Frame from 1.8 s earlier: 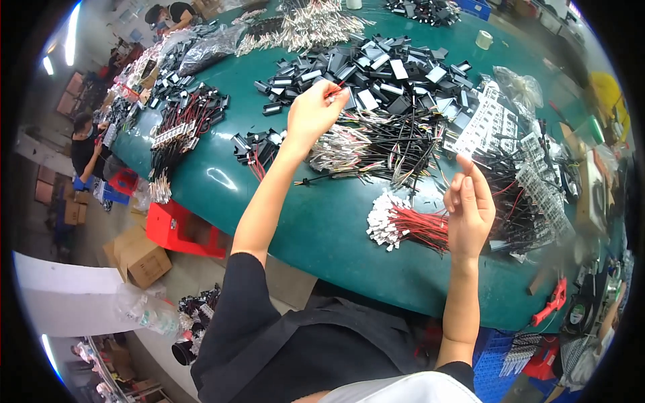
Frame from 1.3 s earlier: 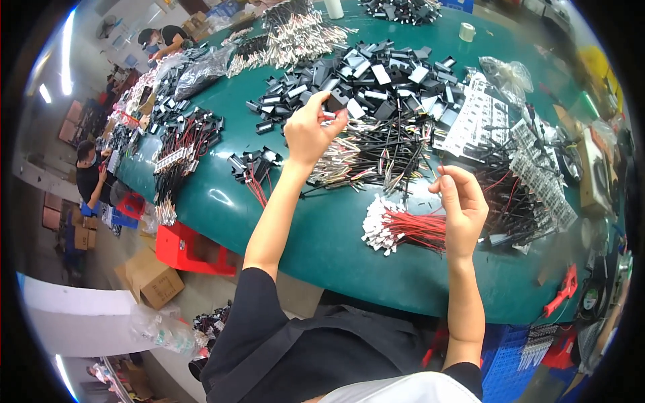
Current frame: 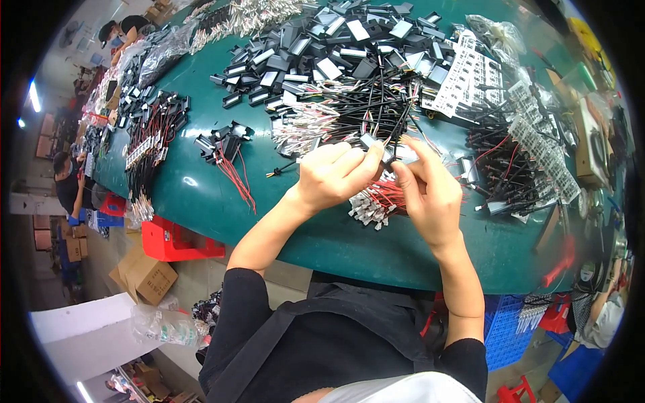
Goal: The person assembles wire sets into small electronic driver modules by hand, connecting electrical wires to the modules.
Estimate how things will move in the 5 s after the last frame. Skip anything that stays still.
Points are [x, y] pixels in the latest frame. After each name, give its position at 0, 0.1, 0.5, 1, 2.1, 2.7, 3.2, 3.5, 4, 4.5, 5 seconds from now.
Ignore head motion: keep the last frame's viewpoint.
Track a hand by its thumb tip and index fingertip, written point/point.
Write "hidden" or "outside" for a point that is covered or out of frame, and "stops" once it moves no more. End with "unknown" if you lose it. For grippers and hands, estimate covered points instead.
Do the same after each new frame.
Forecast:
bunch of black casings with red wires: [355, 179] [356, 179] [329, 156] [330, 160] [346, 165] [298, 154] [294, 143] [297, 142] [337, 190] [371, 189] [348, 75]
black plastic casing: [388, 151] [382, 151] [381, 149] [368, 148] [375, 145] [317, 150] hidden hidden hidden hidden hidden
red and black wire with white connector: [398, 166] [394, 168] [396, 171] [398, 165] [381, 169] [294, 134] hidden hidden hidden hidden hidden
red and black wire with white connector: hidden hidden hidden hidden hidden hidden hidden [426, 172] [376, 174] [397, 163] [466, 129]
left hand: [376, 161]/[380, 144] [375, 162]/[378, 144] [359, 161]/[355, 114] [372, 167]/[359, 124] [377, 170]/[374, 158] [246, 89]/[263, 90] [262, 89]/[290, 107] [274, 88]/[295, 105] [366, 146]/[383, 159] [373, 178]/[375, 173] [355, 71]/[358, 56]
right hand: [399, 167]/[402, 157] [390, 174]/[394, 157] [397, 177]/[397, 161] [399, 170]/[405, 127] [385, 175]/[393, 139] [387, 179]/[393, 161] [403, 183]/[408, 185] [441, 164]/[440, 160] [380, 199]/[371, 190] [414, 160]/[401, 152] [464, 138]/[453, 133]

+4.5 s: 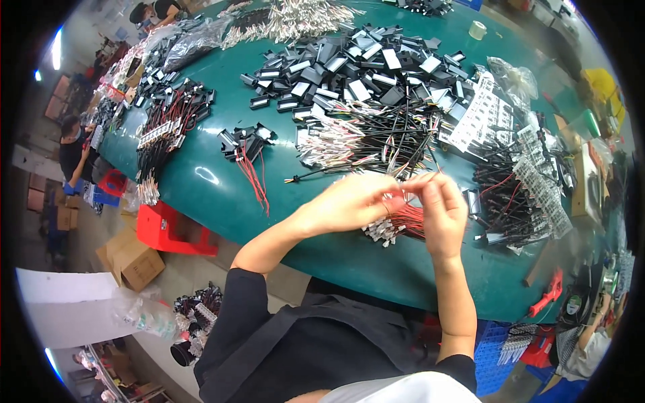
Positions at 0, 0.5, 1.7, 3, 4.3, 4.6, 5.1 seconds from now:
bunch of black casings with red wires: [388, 207] [376, 99] [373, 191] [348, 180] [348, 204] [342, 201] [320, 105]
black plastic casing: hidden hidden [387, 176] [394, 191] hidden hidden hidden
red and black wire with white connector: [415, 185] [479, 163] [409, 191] [376, 169] hidden hidden hidden
red and black wire with white connector: hidden hidden hidden hidden [378, 184] [398, 193] [461, 169]
left hand: [392, 197]/[393, 193] [384, 96]/[388, 82] [395, 184]/[389, 161] [349, 137]/[351, 140] [377, 151]/[388, 170] [391, 210]/[387, 209] [383, 100]/[382, 89]
right hand: [432, 185]/[421, 177] [477, 171]/[468, 166] [417, 197]/[420, 193] [398, 203]/[410, 184] [400, 218]/[387, 208] [407, 195]/[397, 183] [472, 173]/[467, 154]

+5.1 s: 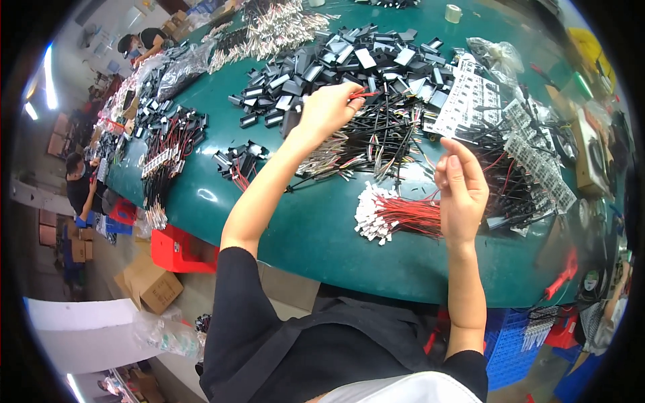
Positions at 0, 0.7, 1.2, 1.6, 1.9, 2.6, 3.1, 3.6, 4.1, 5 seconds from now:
bunch of black casings with red wires: [300, 116] [304, 120] [304, 158] [308, 163] [350, 185] [357, 201] [357, 204] [312, 173] [290, 176] [334, 200]
black plastic casing: hidden [313, 74] [313, 115] [328, 119] [364, 164] [375, 181] [382, 186] [342, 188] hidden hidden
red and black wire with white connector: [441, 156] [422, 159] [404, 168] [405, 170] [397, 179] [392, 184] [380, 202] [319, 159] hidden hidden
red and black wire with white connector: hidden hidden hidden hidden hidden hidden hidden hidden [385, 199] [389, 182]
left hand: [360, 100]/[358, 90] [308, 84]/[299, 77] [307, 115]/[303, 110] [327, 129]/[321, 107] [365, 172]/[371, 150] [370, 185]/[379, 164] [376, 202]/[375, 187] [266, 120]/[277, 124] [253, 109]/[274, 113] [384, 198]/[382, 199]
right hand: [454, 159]/[446, 140] [426, 163]/[424, 158] [410, 173]/[409, 168] [411, 175]/[412, 169] [405, 184]/[409, 180] [402, 187]/[403, 180] [385, 206]/[388, 163] [384, 201]/[389, 184] [391, 196]/[395, 195] [403, 183]/[392, 169]

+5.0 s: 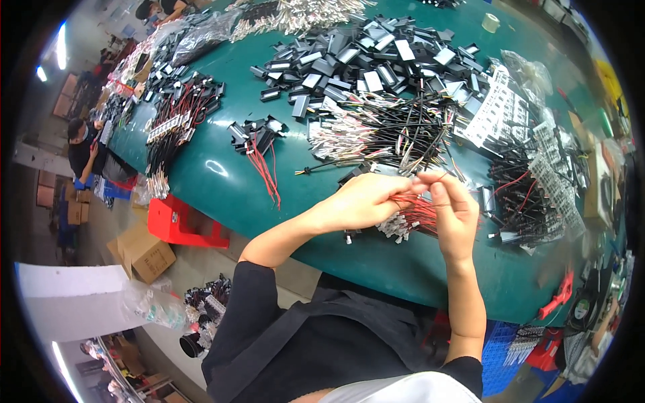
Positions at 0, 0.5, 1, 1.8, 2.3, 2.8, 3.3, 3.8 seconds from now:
bunch of black casings with red wires: [358, 191] [258, 126] [193, 110] [216, 146] [220, 163] [239, 154] stops
red and black wire with white connector: [418, 181] [452, 163] [451, 157] [441, 160] [434, 162] [434, 164] [441, 163] [437, 166]
left hand: [410, 196]/[407, 197] [246, 42]/[270, 54] [203, 52]/[206, 61] [244, 168]/[235, 167] [268, 207]/[273, 180] [221, 151]/[220, 143] [248, 105]/[252, 99] [271, 113]/[271, 115]
right hand: [435, 185]/[424, 169] [466, 166]/[441, 166] [456, 169]/[442, 172] [449, 169]/[436, 175] [441, 173]/[429, 179] [442, 171]/[428, 179] [443, 174]/[430, 177] [440, 175]/[423, 180]

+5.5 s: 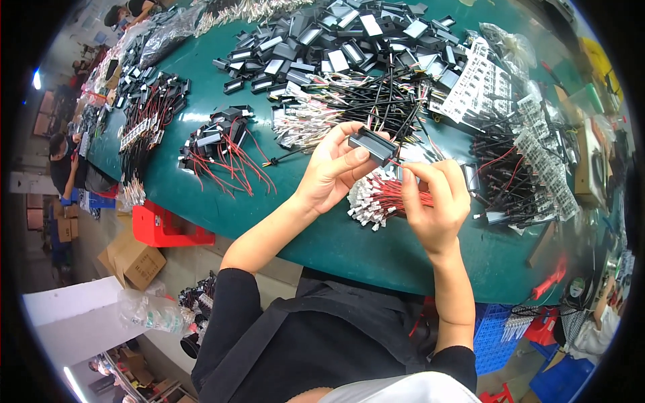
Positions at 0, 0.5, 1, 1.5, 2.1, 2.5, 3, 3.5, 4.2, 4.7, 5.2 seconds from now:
black plastic casing: [373, 146] [377, 152] [377, 162] [387, 162] [338, 168] [303, 172] [336, 201] [342, 153] [348, 102] hidden hidden
black plastic casing: hidden hidden hidden hidden hidden hidden hidden hidden [347, 29] [392, 107] [394, 116]
red and black wire with white connector: [400, 165] [402, 168] [389, 176] [416, 170] [400, 181] [306, 127] [347, 174] [402, 144] [355, 72] hidden hidden
red and black wire with white connector: hidden hidden hidden hidden hidden hidden [375, 161] [447, 150] [445, 135] [415, 152] [412, 153]
left hand: [364, 148]/[362, 125] [372, 165]/[365, 126] [380, 174]/[375, 140] [387, 177]/[387, 144] [388, 214]/[407, 170] [312, 117]/[327, 139] [375, 147]/[387, 166] [413, 134]/[407, 120] [353, 36]/[356, 51] [391, 119]/[386, 147] [396, 127]/[391, 145]
right hand: [407, 172]/[413, 167] [401, 173]/[406, 156] [392, 177]/[388, 155] [423, 169]/[426, 167] [415, 185]/[410, 172] [406, 179]/[411, 177] [385, 194]/[377, 180] [475, 148]/[469, 133] [450, 145]/[448, 135] [422, 162]/[426, 157] [420, 166]/[424, 160]

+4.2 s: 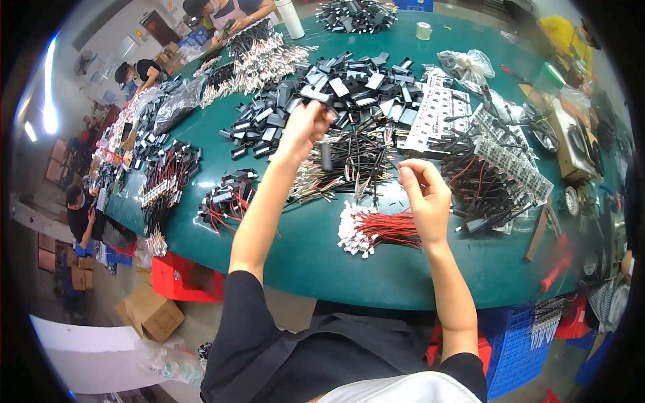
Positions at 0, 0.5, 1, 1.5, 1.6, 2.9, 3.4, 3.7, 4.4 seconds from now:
black plastic casing: [315, 97] [352, 153] [355, 160] [360, 169] [361, 172] [372, 186] [338, 191] [359, 194] [337, 204]
red and black wire with white connector: [399, 164] [376, 183] [374, 185] [371, 193] [372, 198] [360, 179] [336, 180] [355, 186] [329, 186]
left hand: [321, 102]/[326, 113] [354, 162]/[353, 185] [357, 167]/[357, 183] [357, 175]/[357, 195] [363, 176]/[366, 198] [349, 173]/[349, 171] [322, 153]/[328, 161] [346, 168]/[350, 177] [315, 155]/[338, 162]
right hand: [405, 171]/[402, 164] [384, 190]/[385, 185] [384, 194]/[384, 187] [375, 197]/[380, 162] [376, 196]/[382, 162] [375, 194]/[377, 180] [355, 210]/[355, 188] [356, 205]/[360, 188] [382, 190]/[381, 185]

